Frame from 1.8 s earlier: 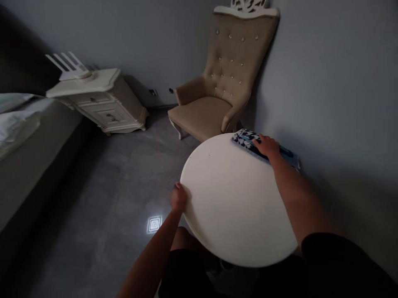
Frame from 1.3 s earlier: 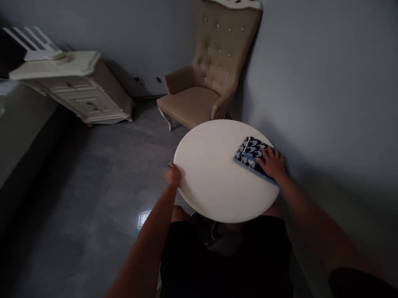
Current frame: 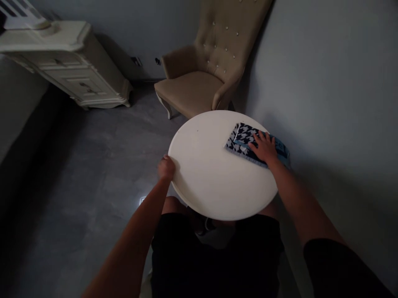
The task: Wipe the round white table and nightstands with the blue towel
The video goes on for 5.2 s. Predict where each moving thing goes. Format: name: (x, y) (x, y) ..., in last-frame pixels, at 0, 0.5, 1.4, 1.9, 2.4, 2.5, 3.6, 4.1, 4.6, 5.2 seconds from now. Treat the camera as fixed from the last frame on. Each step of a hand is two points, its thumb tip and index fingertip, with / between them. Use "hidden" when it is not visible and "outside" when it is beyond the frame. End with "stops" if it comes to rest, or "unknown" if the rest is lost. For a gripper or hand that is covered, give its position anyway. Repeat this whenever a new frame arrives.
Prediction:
blue houndstooth towel: (257, 146) (256, 143) (249, 185) (251, 150) (249, 129) (248, 135) (239, 183) (244, 130) (241, 139) (224, 208)
right hand: (249, 143)/(253, 134) (245, 138)/(250, 130) (236, 184)/(238, 167) (238, 146)/(241, 135) (238, 122)/(244, 116) (236, 130)/(242, 123) (226, 183)/(227, 167) (231, 126)/(237, 119) (227, 136)/(233, 128) (212, 209)/(213, 192)

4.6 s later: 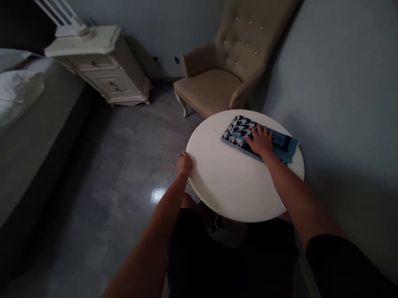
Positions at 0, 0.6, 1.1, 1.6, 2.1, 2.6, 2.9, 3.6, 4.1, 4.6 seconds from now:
blue houndstooth towel: (260, 140) (241, 208) (260, 149) (261, 126) (250, 151) (242, 205) (241, 174) (251, 122) (240, 150) (236, 206)
right hand: (246, 136)/(252, 128) (228, 209)/(230, 191) (245, 142)/(250, 134) (248, 116)/(255, 111) (236, 148)/(240, 137) (222, 209)/(222, 191) (220, 172)/(224, 158) (232, 115)/(239, 109) (220, 146)/(225, 135) (210, 210)/(213, 189)

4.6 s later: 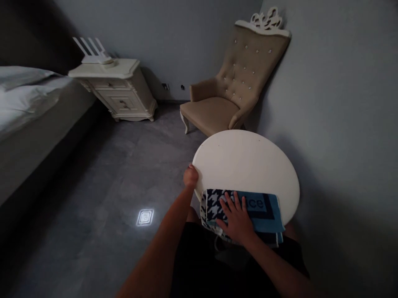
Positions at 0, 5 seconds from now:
blue houndstooth towel: (242, 216) (230, 206)
right hand: (217, 220)/(219, 200) (202, 213)/(206, 192)

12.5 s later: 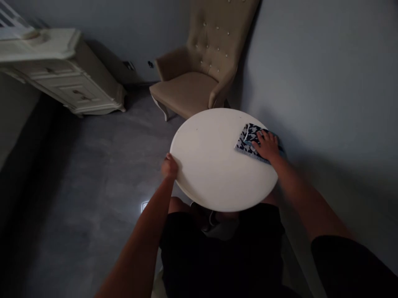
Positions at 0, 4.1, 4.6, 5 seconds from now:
blue houndstooth towel: (260, 144) (254, 158) (252, 190) (254, 148)
right hand: (253, 142)/(257, 133) (241, 157)/(244, 145) (247, 187)/(254, 173) (250, 143)/(254, 135)

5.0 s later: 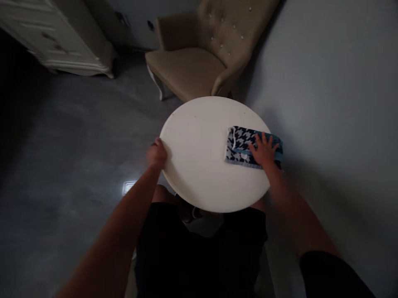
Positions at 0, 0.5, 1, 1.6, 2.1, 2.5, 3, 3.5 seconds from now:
blue houndstooth towel: (254, 149) (253, 145) (234, 197) (247, 149) (248, 131) (238, 181) (245, 159) (245, 119)
right hand: (250, 143)/(256, 135) (247, 135)/(254, 130) (229, 194)/(235, 180) (239, 143)/(245, 134) (242, 123)/(249, 118) (230, 176)/(237, 162) (236, 153)/(242, 143) (238, 109)/(245, 105)

